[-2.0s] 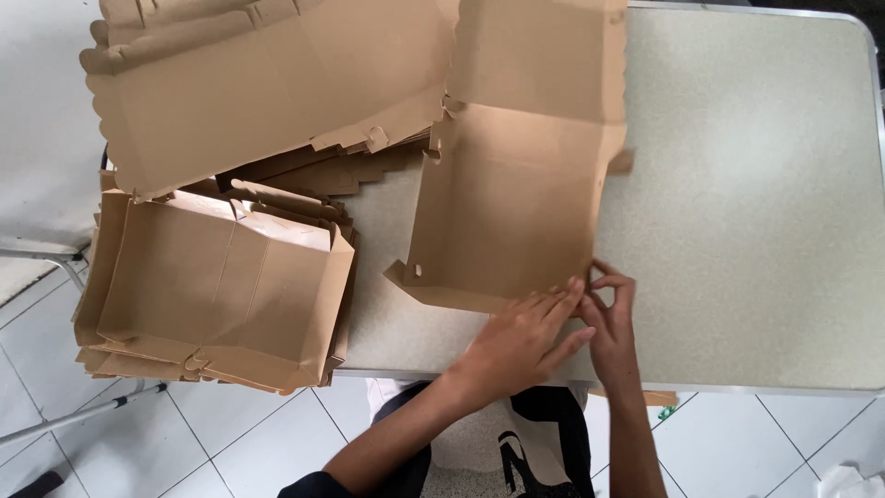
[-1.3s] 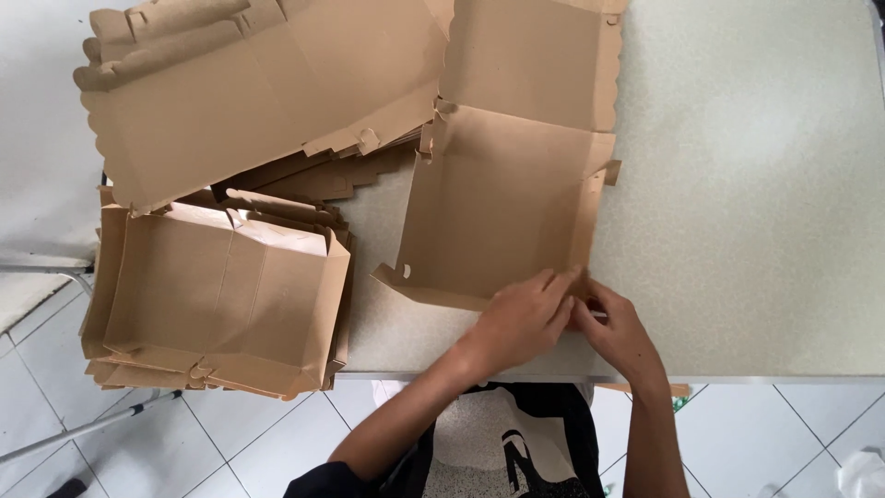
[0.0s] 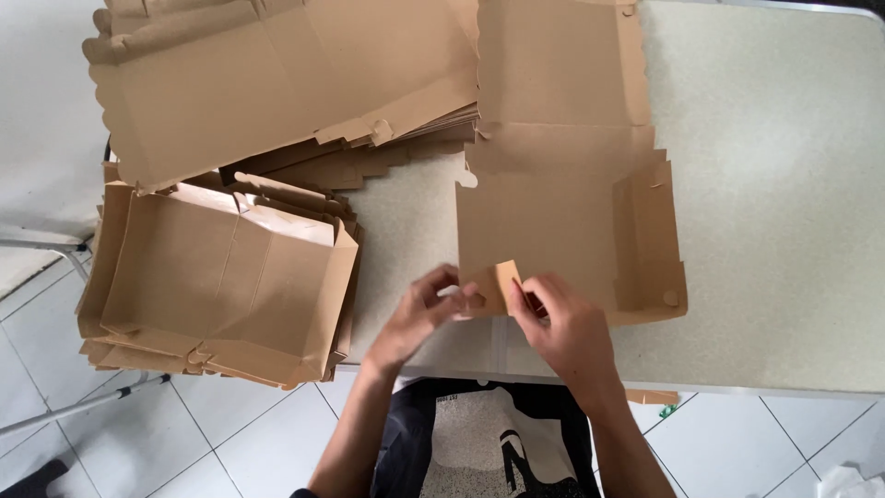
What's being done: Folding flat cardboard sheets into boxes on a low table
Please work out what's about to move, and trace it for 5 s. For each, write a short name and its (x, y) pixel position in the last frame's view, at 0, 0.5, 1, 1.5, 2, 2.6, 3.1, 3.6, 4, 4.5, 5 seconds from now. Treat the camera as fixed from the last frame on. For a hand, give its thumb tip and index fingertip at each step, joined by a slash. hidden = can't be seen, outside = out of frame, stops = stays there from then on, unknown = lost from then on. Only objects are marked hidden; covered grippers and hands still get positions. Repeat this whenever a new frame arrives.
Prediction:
brown cardboard box with scalloped lid: (564, 152) (563, 150) (571, 155) (575, 153) (568, 151) (566, 146) (563, 150) (553, 153) (526, 174) (509, 176) (516, 164)
left hand: (471, 296)/(477, 281) (477, 283)/(478, 299) (520, 295)/(507, 300) (529, 296)/(511, 299) (505, 299)/(485, 300) (481, 286)/(474, 291) (480, 291)/(459, 306) (445, 293)/(429, 321) (438, 321)/(427, 342) (448, 296)/(426, 322) (445, 219)/(441, 182)
right hand: (507, 288)/(525, 308) (509, 279)/(520, 260) (546, 315)/(557, 256) (534, 309)/(544, 247) (509, 300)/(516, 246) (486, 288)/(482, 240) (489, 309)/(480, 283) (600, 305)/(642, 338) (590, 322)/(614, 352) (615, 282)/(595, 306) (590, 209)/(614, 176)

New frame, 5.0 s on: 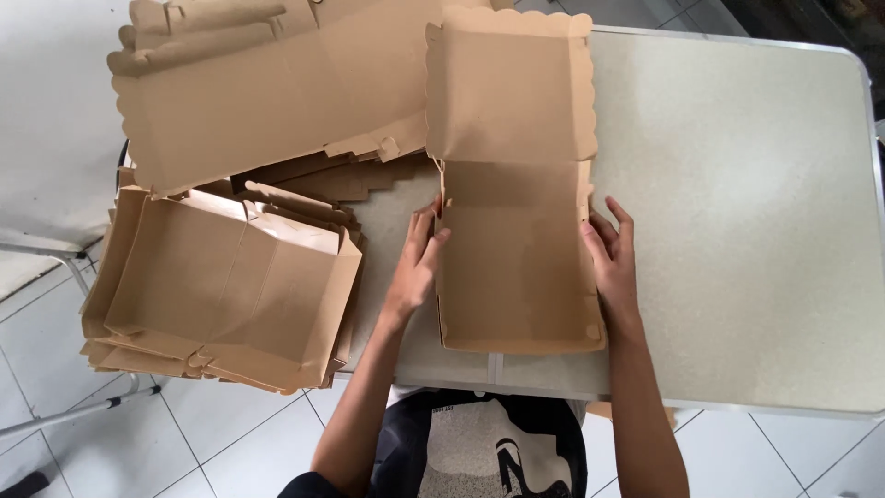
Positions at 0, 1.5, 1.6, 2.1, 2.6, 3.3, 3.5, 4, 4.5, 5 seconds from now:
brown cardboard box with scalloped lid: (514, 183) (511, 211) (514, 216) (515, 229) (510, 236) (499, 227) (501, 227) (498, 227) (496, 242) (494, 236)
left hand: (445, 233)/(442, 198) (435, 222)/(436, 195) (434, 223)/(440, 203) (439, 225)/(436, 221) (435, 230)/(440, 228) (491, 282)/(488, 270) (564, 276)/(546, 252) (564, 233)/(568, 204) (573, 260)/(574, 253) (566, 281)/(560, 277)
right hand: (584, 227)/(607, 197) (588, 225)/(587, 198) (596, 227)/(584, 213) (568, 232)/(587, 228) (568, 230)/(570, 228) (565, 264)/(572, 248) (561, 265)/(570, 247) (581, 267)/(582, 269) (585, 259)/(578, 269) (580, 267)/(585, 273)

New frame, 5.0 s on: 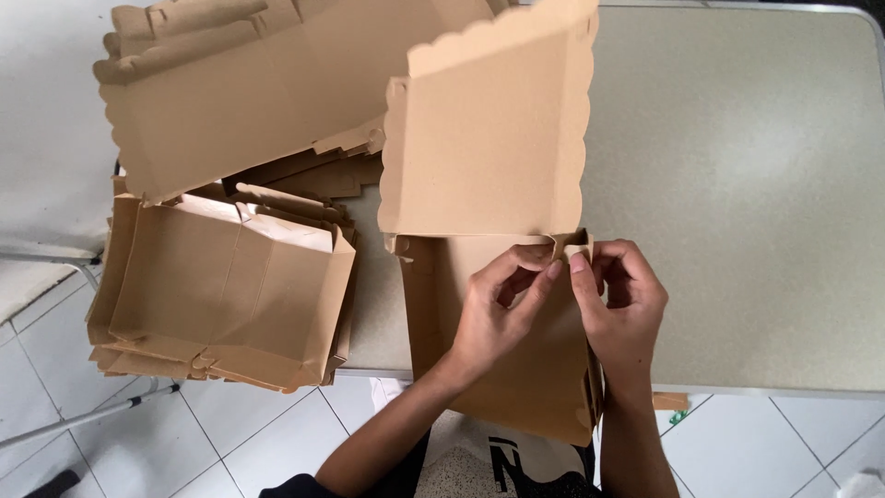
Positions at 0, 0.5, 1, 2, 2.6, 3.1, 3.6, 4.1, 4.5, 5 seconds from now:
brown cardboard box with scalloped lid: (487, 228) (474, 232) (485, 228) (516, 229) (514, 245) (523, 248) (500, 239) stops
left hand: (560, 272)/(553, 269) (548, 270)/(541, 275) (568, 277)/(569, 254) (438, 230)/(441, 238) (436, 254)/(444, 233) (419, 238)/(388, 234) (584, 282)/(583, 268) (563, 285)/(553, 281) (565, 290)/(552, 297) (560, 300)/(557, 305)
right hand: (575, 257)/(580, 263) (568, 252)/(570, 266) (590, 241)/(595, 257) (581, 222)/(606, 212) (548, 246)/(587, 197) (583, 266)/(607, 211) (553, 300)/(575, 263) (590, 281)/(602, 304) (574, 278)/(584, 299) (575, 281)/(587, 301)

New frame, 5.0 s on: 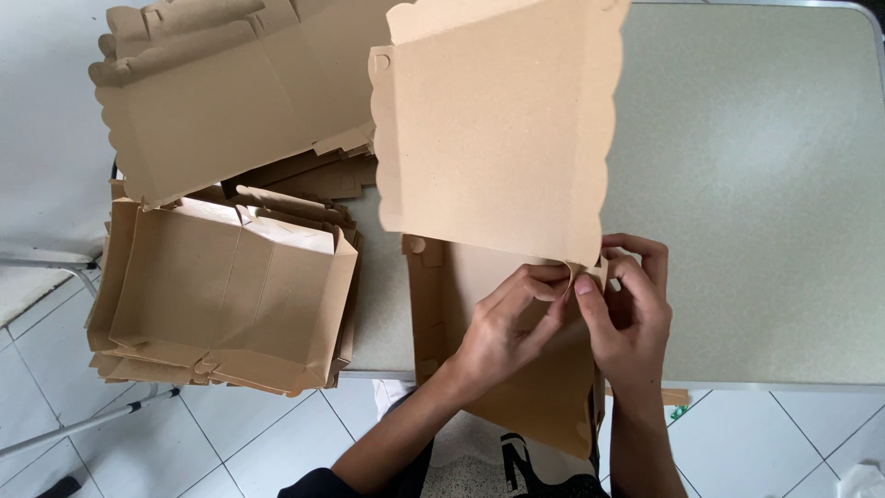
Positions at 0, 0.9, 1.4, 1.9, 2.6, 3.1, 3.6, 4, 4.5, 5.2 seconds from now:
brown cardboard box with scalloped lid: (498, 235) (511, 240) (510, 238) (526, 235) (539, 216) (531, 221) (530, 215) (541, 186) (526, 241) (522, 259)
left hand: (567, 298)/(564, 303) (569, 299)/(563, 303) (584, 293)/(592, 259) (560, 295)/(578, 266) (439, 239)/(449, 226) (454, 234)/(468, 214) (446, 224)/(465, 226) (447, 193)/(445, 161) (385, 201)/(391, 163) (466, 255)/(441, 221)
right hand: (582, 278)/(593, 298) (585, 273)/(623, 278) (604, 245)/(579, 236) (595, 235)/(610, 192) (617, 230)/(642, 201) (609, 240)/(614, 211) (618, 219)/(628, 185) (617, 212)/(639, 185) (606, 225)/(633, 167) (576, 261)/(586, 233)

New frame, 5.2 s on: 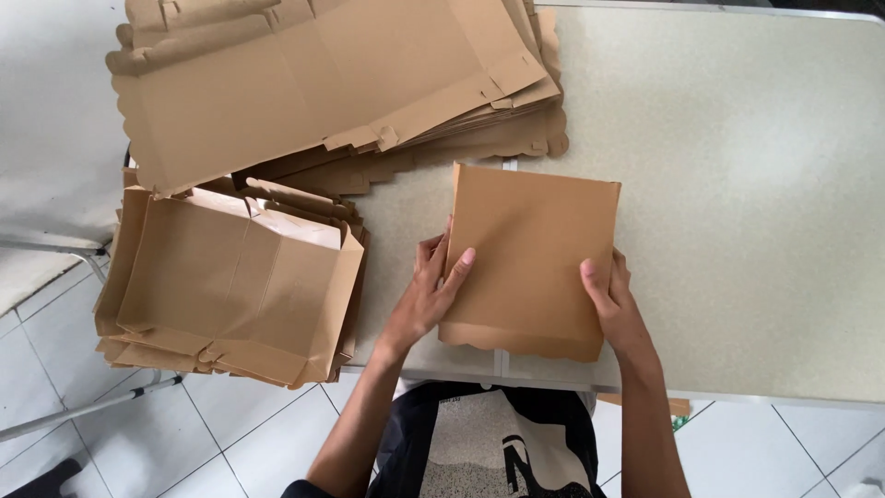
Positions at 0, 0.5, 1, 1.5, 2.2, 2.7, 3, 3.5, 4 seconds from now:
brown cardboard box with scalloped lid: (530, 260) (533, 247) (553, 269) (539, 288) (542, 255) (554, 256) (511, 211) (561, 218) (529, 249)
left hand: (474, 254)/(450, 219) (456, 240)/(443, 201) (463, 304)/(440, 201) (471, 312)/(445, 232) (479, 291)/(440, 227) (484, 318)/(485, 289) (447, 294)/(451, 300) (461, 294)/(437, 224) (466, 294)/(423, 204)
right hand: (584, 264)/(594, 236) (565, 280)/(600, 227) (655, 312)/(679, 209) (573, 330)/(636, 224) (570, 301)/(579, 253) (592, 319)/(624, 249) (638, 275)/(724, 225) (618, 284)/(619, 253) (544, 304)/(554, 282)

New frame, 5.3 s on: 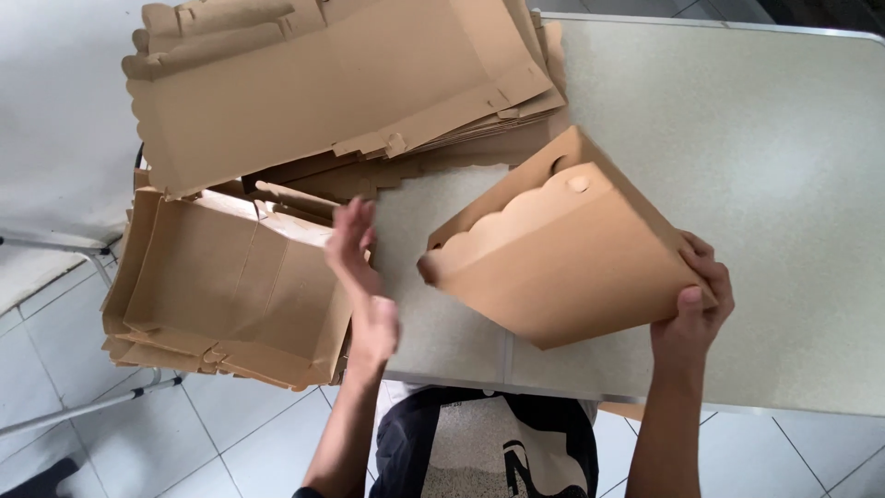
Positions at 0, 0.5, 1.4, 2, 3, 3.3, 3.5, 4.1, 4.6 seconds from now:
brown cardboard box with scalloped lid: (564, 249) (561, 283) (544, 275) (529, 206) (519, 225) (520, 223) (520, 225) (559, 208) (536, 171)
left hand: (382, 307)/(349, 219) (462, 314)/(453, 231) (445, 262)/(438, 211) (430, 298)/(451, 234) (428, 274)/(416, 244) (420, 265)/(429, 254) (441, 261)/(442, 263) (474, 290)/(467, 329) (468, 262)/(463, 298)
right hand: (689, 288)/(679, 261) (729, 332)/(667, 294) (594, 299)/(648, 216) (593, 301)/(610, 240) (600, 283)/(617, 250) (615, 277)/(612, 246) (617, 277)/(606, 246) (614, 264)/(609, 265) (577, 208)/(598, 208)

